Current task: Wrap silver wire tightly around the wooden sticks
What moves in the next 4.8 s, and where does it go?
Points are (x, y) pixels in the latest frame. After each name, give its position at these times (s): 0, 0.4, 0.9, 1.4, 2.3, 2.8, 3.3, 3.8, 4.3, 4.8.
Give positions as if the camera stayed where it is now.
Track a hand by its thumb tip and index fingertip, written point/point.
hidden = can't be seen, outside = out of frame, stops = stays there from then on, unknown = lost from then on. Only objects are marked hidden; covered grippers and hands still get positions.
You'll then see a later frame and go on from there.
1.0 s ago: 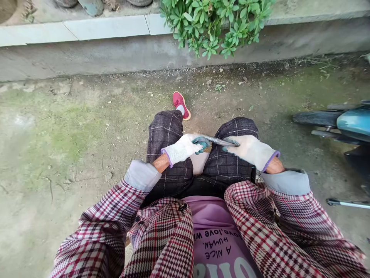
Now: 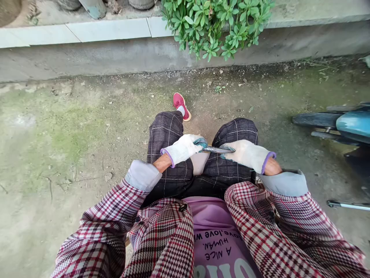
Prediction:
thick dark wooden stick wound with silver wire: (216, 150) (217, 137) (211, 159) (219, 137) (215, 150) (215, 142) (213, 149) (217, 132) (213, 162) (216, 150)
left hand: (202, 146)/(203, 149) (204, 145)/(210, 144) (201, 144)/(204, 145) (200, 144)/(207, 142) (199, 145)/(199, 148) (199, 140)/(202, 141) (202, 140)/(202, 142) (207, 142)/(211, 142) (203, 155)/(203, 155) (203, 149)/(203, 148)
right hand: (224, 155)/(223, 156) (222, 146)/(222, 146) (223, 166)/(217, 163) (226, 146)/(225, 146) (225, 155)/(222, 156) (224, 149)/(225, 150) (221, 155)/(221, 152) (222, 144)/(221, 146) (225, 167)/(220, 163) (221, 155)/(220, 156)

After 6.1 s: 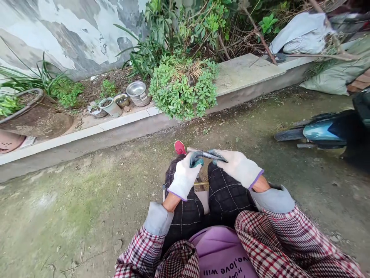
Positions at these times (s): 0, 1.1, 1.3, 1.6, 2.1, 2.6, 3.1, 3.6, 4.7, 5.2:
thick dark wooden stick wound with silver wire: (208, 155) (216, 176) (215, 159) (217, 143) (216, 173) (212, 150) (218, 143) (219, 145) (241, 139) (244, 155)
thin pale wooden stick wound with silver wire: (200, 181) hidden hidden (221, 173) (191, 191) (213, 193) (201, 150) (211, 163) (202, 159) (197, 155)
left hand: (199, 163)/(200, 157) (201, 166)/(203, 163) (202, 165)/(205, 164) (209, 164)/(211, 162) (204, 168)/(203, 169) (208, 162)/(210, 159) (193, 147)/(189, 140) (227, 168)/(218, 158) (207, 160)/(221, 150) (195, 157)/(215, 149)
right hand: (216, 161)/(209, 152) (228, 177)/(222, 175) (224, 164)/(221, 162) (221, 154)/(217, 153) (226, 175)/(224, 175) (218, 158)/(214, 153) (221, 152)/(220, 150) (221, 153)/(227, 158) (243, 154)/(230, 151) (246, 170)/(231, 170)

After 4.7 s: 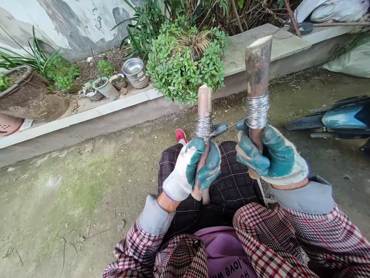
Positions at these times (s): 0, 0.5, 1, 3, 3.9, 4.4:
thick dark wooden stick wound with silver wire: (257, 110) (261, 132) (223, 170) hidden (288, 125) (311, 113)
thin pale wooden stick wound with silver wire: (203, 137) (196, 132) (192, 132) (203, 140) (219, 143) (223, 142)
left hand: (208, 137)/(228, 128) (193, 134)/(220, 125) (185, 129)/(210, 125) (189, 136)/(228, 134) (226, 148)/(220, 165) (238, 158)/(228, 159)
right hand: (260, 130)/(239, 129) (262, 152)/(240, 152) (238, 187)/(223, 173) unknown

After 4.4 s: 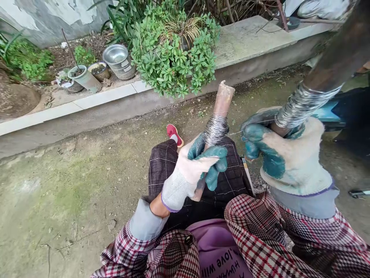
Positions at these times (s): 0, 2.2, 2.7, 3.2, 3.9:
thick dark wooden stick wound with silver wire: (304, 103) hidden (255, 144) (238, 146) (301, 90)
thin pale wooden stick wound with silver wire: (214, 136) (198, 133) (203, 133) (203, 136) (202, 139)
left hand: (229, 152)/(220, 154) (205, 140)/(200, 167) (214, 144)/(205, 162) unknown

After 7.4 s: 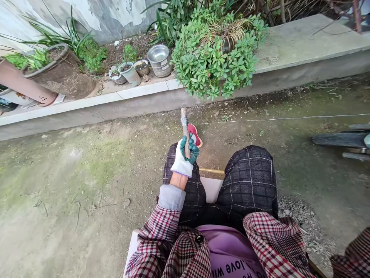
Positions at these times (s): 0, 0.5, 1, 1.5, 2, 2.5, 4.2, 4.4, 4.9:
thick dark wooden stick wound with silver wire: hidden hidden (264, 130) outside outside (369, 108) (223, 176) (225, 190) (229, 159)
thin pale wooden stick wound with silver wire: (186, 130) (176, 120) (225, 134) (221, 141) (199, 147) (219, 155) (211, 159) stops
left hand: (187, 136)/(189, 137) (185, 140)/(189, 139) (211, 171)/(228, 169) (213, 167)/(217, 164) (206, 156)/(205, 155) (211, 154)/(207, 150) (214, 166)/(214, 165) (215, 175)/(216, 177) (221, 169)/(219, 170)

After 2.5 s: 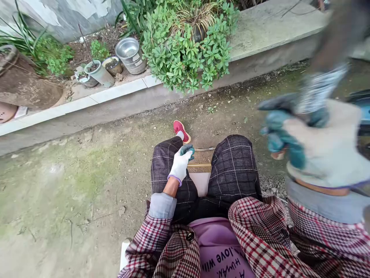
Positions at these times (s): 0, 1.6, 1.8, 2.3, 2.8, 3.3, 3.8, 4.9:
thick dark wooden stick wound with silver wire: (318, 89) (204, 172) (211, 183) (211, 152) (207, 172) (210, 156) (207, 173) (211, 154)
thin pale wooden stick wound with silver wire: (202, 150) (186, 157) stops
left hand: (194, 150)/(191, 145) (196, 162)/(196, 161) (199, 170)/(201, 173) (203, 164)/(203, 165) (197, 165)/(199, 167) (198, 166)/(201, 167) unknown
right hand: (259, 116)/(257, 112) (212, 180)/(219, 181) (217, 186)/(224, 190) (216, 158)/(224, 164) (214, 175)/(219, 179) (218, 161)/(222, 165) (212, 179)/(220, 182) (213, 160)/(221, 166)

